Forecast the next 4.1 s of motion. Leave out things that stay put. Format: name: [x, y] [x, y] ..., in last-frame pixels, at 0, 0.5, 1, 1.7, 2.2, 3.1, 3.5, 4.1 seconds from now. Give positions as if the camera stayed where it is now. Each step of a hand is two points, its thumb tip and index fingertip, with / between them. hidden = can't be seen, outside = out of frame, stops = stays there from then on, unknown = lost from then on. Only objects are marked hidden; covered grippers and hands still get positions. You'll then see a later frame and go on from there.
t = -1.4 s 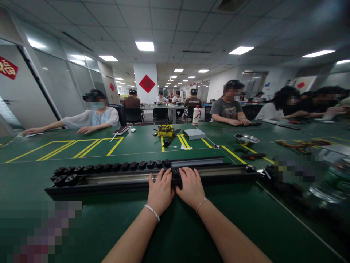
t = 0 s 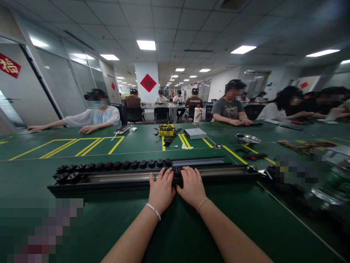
right hand: [179, 183]/[180, 172] [179, 183]/[180, 172] [181, 183]/[181, 171] [182, 184]/[182, 172] [184, 184]/[184, 170] [188, 185]/[185, 175] stops

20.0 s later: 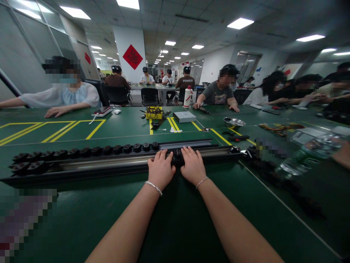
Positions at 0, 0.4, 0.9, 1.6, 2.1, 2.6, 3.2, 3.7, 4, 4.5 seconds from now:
right hand: [185, 165]/[181, 149] [185, 164]/[181, 150] [185, 164]/[181, 150] [187, 165]/[182, 150] [190, 167]/[183, 152] [190, 166]/[183, 153] [188, 167]/[184, 157] [189, 166]/[184, 154] stops

